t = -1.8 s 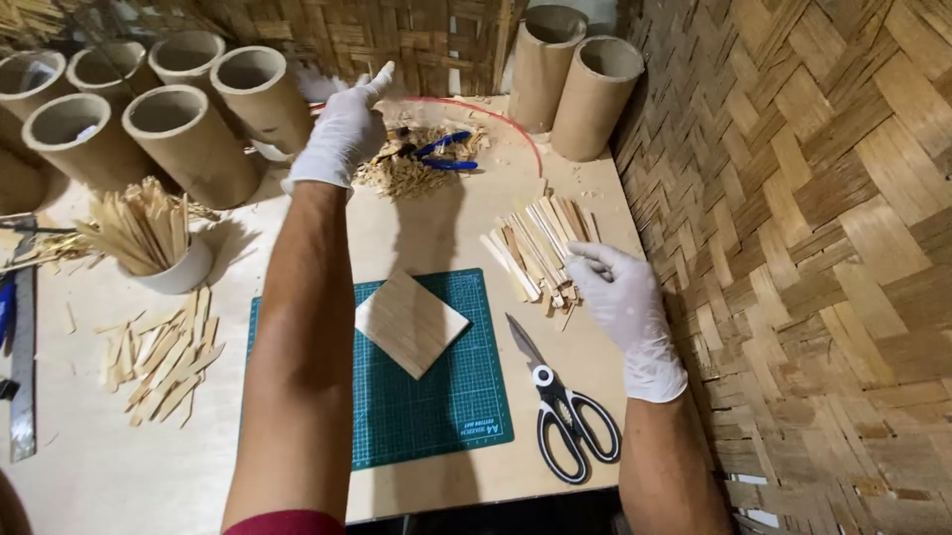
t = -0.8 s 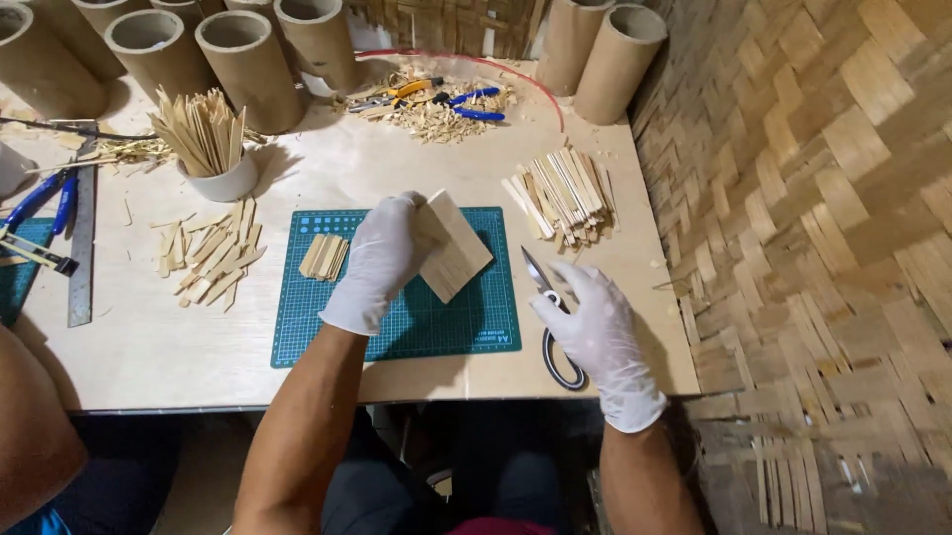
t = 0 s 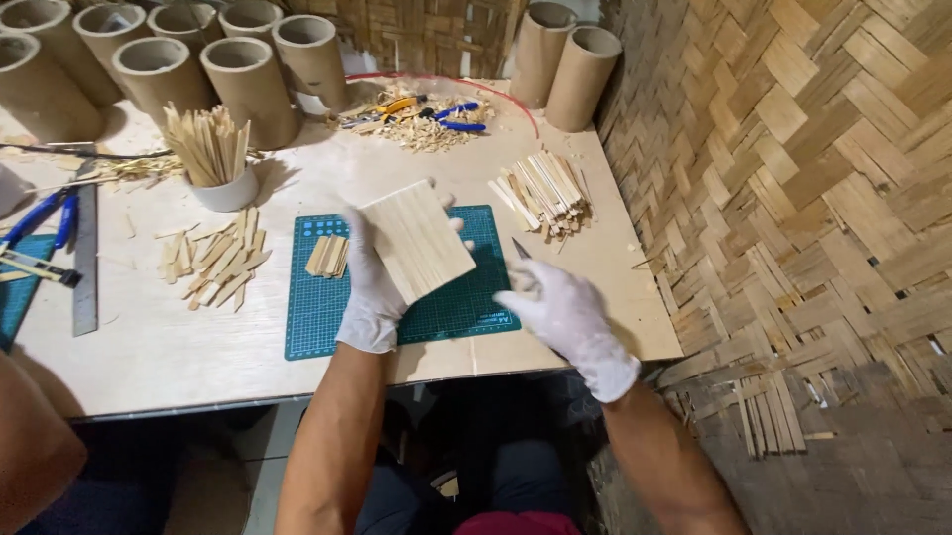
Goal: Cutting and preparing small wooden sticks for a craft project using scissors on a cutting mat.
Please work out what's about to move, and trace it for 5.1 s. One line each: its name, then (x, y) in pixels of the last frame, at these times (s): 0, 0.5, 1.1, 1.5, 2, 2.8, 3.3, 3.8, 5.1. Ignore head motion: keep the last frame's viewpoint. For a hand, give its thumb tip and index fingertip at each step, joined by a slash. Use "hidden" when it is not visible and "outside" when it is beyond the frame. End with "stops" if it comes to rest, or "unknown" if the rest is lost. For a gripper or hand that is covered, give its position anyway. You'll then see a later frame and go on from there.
black and white scissors: (524, 254) (550, 300) (506, 298) (468, 303) (457, 275) (547, 285) (518, 276) (532, 281) (532, 281)
bundle of wooden craft sticks: (418, 241) (411, 249) (393, 243) (386, 238) (397, 238) (396, 235) (409, 238) (418, 244) (419, 240)
left hand: (345, 206)/(434, 182) (342, 211)/(405, 191) (312, 219)/(391, 182) (306, 216)/(382, 177) (328, 210)/(400, 181) (341, 206)/(393, 185) (349, 208)/(408, 192) (369, 212)/(426, 203) (418, 222)/(443, 205)
right hand: (489, 299)/(505, 267) (549, 336)/(564, 296) (499, 342)/(513, 280) (469, 354)/(480, 283) (456, 318)/(468, 253) (542, 315)/(551, 287) (493, 288)/(507, 263) (410, 264)/(405, 235) (434, 65)/(424, 66)

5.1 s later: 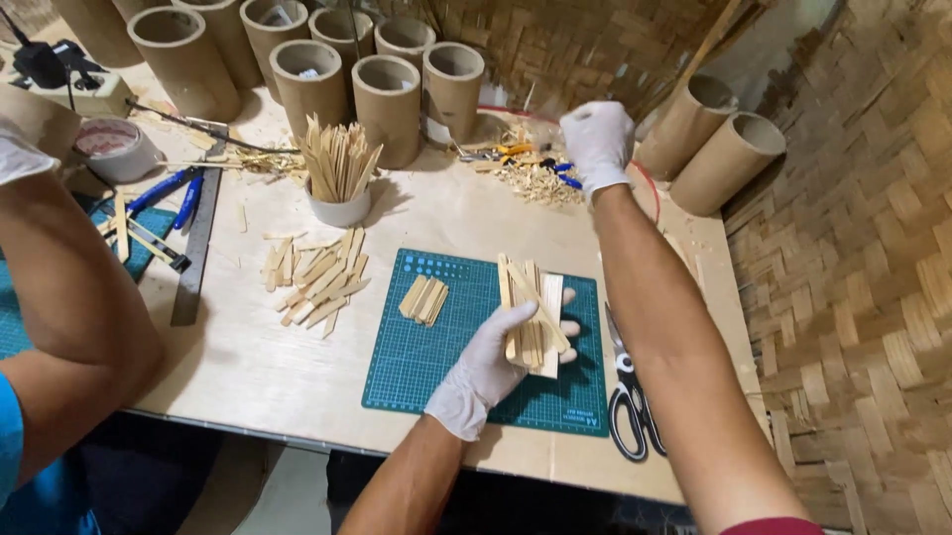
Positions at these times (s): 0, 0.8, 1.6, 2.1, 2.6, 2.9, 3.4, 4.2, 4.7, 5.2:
bundle of wooden craft sticks: (530, 315) (505, 285) (536, 302) (536, 301) (533, 295) (542, 288) (685, 226) (650, 269) stops
left hand: (539, 303)/(564, 284) (553, 314)/(531, 274) (563, 358)/(503, 269) (530, 338)/(528, 311) (535, 358)/(530, 309) (531, 374)/(532, 294) (584, 345)/(579, 299) (592, 346)/(574, 298) (608, 301)/(598, 280) (595, 292)/(591, 270)
right hand: (580, 124)/(567, 121) (487, 289)/(519, 246) (517, 322)/(583, 247) (523, 304)/(547, 276) (522, 306)/(540, 282) (529, 298)/(538, 285) (651, 249)/(683, 233) (645, 254)/(694, 239) (687, 259)/(679, 281) (715, 263)/(702, 273)

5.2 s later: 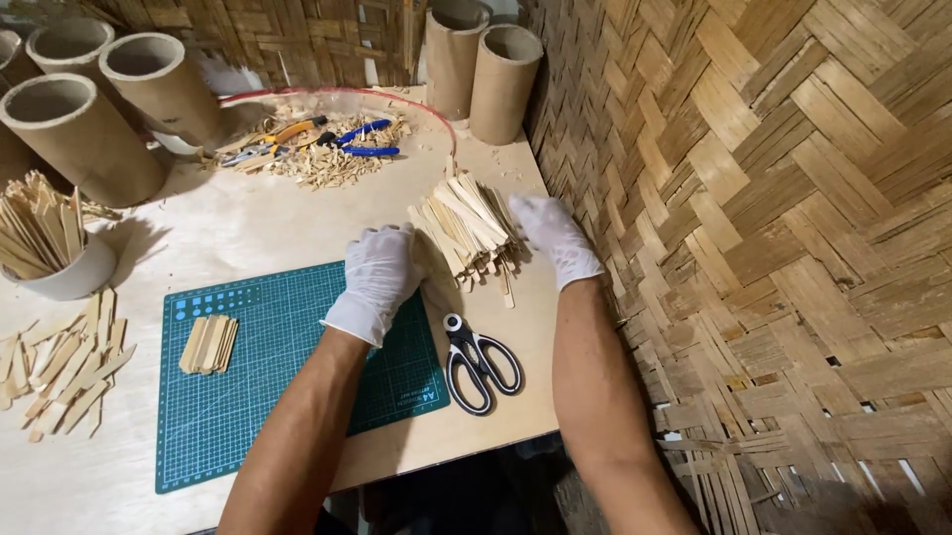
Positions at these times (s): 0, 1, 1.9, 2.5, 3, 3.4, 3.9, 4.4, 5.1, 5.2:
left hand: (417, 265)/(408, 243) (432, 252)/(424, 189) (345, 309)/(341, 274) (321, 303)/(312, 272) (327, 304)/(324, 275) (333, 303)/(330, 277) (337, 302)/(336, 276) (337, 302)/(335, 278) (375, 320)/(377, 299) (397, 324)/(398, 305)
right hand: (508, 198)/(510, 210) (505, 254)/(517, 218) (519, 243)/(515, 210) (487, 330)/(508, 264) (513, 282)/(507, 245) (509, 287)/(510, 259) (475, 201)/(480, 191) (416, 155)/(445, 170) (462, 231)/(473, 220) (465, 227)/(474, 217)

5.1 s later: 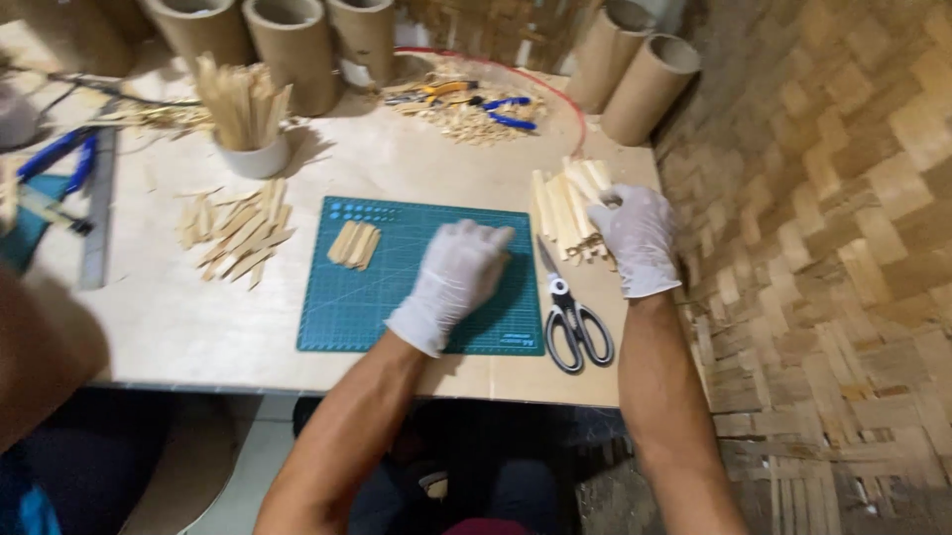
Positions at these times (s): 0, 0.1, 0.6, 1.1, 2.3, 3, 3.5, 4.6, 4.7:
long tan craft stick: hidden hidden (564, 165) (559, 165) (517, 188) (500, 196) (463, 229) (458, 238) (456, 243)
short wooden stick piece: hidden hidden hidden hidden hidden (419, 226) (456, 254) stops
left hand: (501, 260)/(510, 240) (517, 270)/(526, 251) (474, 251)/(481, 236) (362, 236)/(347, 217) (359, 252)/(363, 243) (422, 230)/(419, 213) (456, 259)/(457, 237) (472, 265)/(467, 243) (471, 262)/(466, 244)
right hand: (589, 205)/(599, 199) (589, 204)/(599, 198) (565, 192)/(574, 184) (563, 189)/(568, 178) (536, 212)/(538, 203) (505, 239)/(504, 225) (473, 260)/(466, 252) (459, 268)/(459, 257) (458, 269)/(457, 257)

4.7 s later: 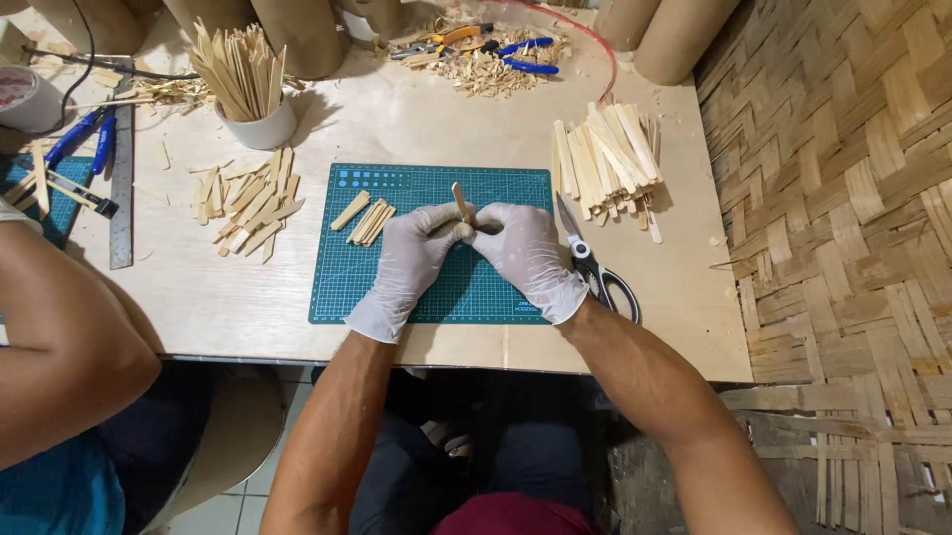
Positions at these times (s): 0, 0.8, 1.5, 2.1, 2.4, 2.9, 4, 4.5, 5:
black and white scissors: (589, 263) (589, 263) (589, 263) (589, 263) (589, 263) (589, 263) (580, 271) (623, 307) (530, 306)
long tan craft stick: (461, 205) (452, 198) (422, 187) (436, 188) (429, 188) (448, 175) (480, 249) (459, 228) (450, 224)
short wooden stick piece: (467, 221) (466, 218) (445, 212) (449, 206) (444, 203) (464, 199) (452, 270) (439, 251) (431, 245)
left hand: (478, 226)/(472, 206) (477, 218)/(469, 207) (443, 196)/(443, 194) (461, 199)/(458, 198) (456, 201)/(452, 202) (469, 204)/(470, 193) (460, 270)/(466, 261) (442, 254)/(453, 251) (432, 248)/(444, 245)
right hand: (464, 233)/(464, 221) (469, 228)/(466, 216) (456, 232)/(453, 218) (456, 232)/(463, 221) (455, 233)/(456, 216) (456, 224)/(461, 218) (564, 307)/(597, 267) (626, 346)/(592, 299) (523, 349)/(521, 306)

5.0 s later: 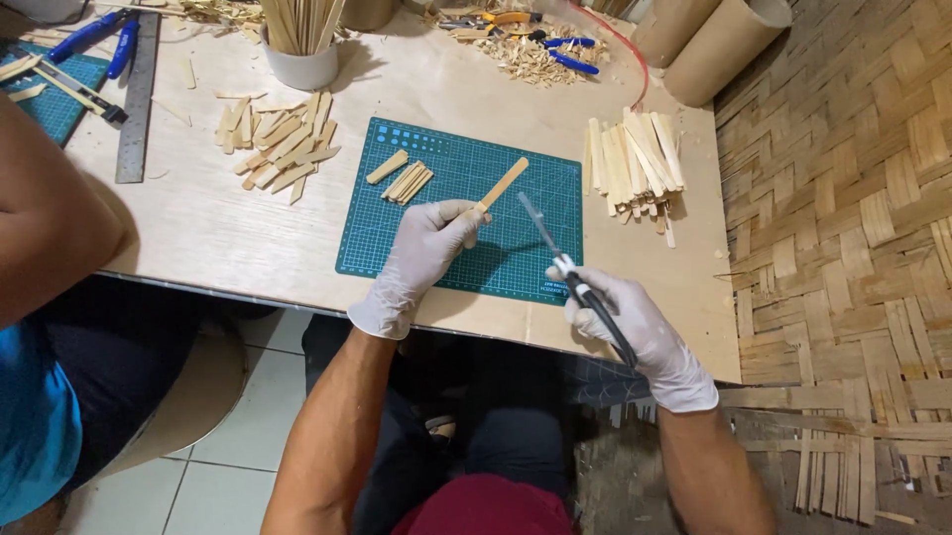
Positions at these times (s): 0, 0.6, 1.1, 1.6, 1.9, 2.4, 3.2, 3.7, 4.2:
black and white scissors: (576, 281) (528, 261) (524, 253) (532, 255) (531, 255) (529, 254) (551, 249) (520, 133) (514, 119)
long tan craft stick: (491, 196) (502, 212) (501, 210) (503, 214) (512, 224) (511, 226) (510, 156) (510, 156) (496, 138)
short wooden stick piece: (478, 211) (486, 224) (487, 220) (494, 221) (503, 230) (499, 230) (482, 217) (479, 154) (467, 148)
left hand: (480, 214)/(490, 213) (490, 229)/(499, 226) (493, 228)/(501, 222) (498, 229)/(500, 227) (504, 235)/(507, 238) (503, 236)/(503, 243) (501, 210)/(504, 221) (489, 162)/(490, 149) (480, 155)/(477, 141)
right hand: (566, 320)/(556, 283) (519, 301)/(519, 260) (514, 276)/(506, 273) (518, 272)/(528, 286) (510, 257)/(504, 280) (506, 272)/(518, 282) (534, 266)/(532, 267) (513, 151)/(521, 133) (500, 145)/(504, 125)

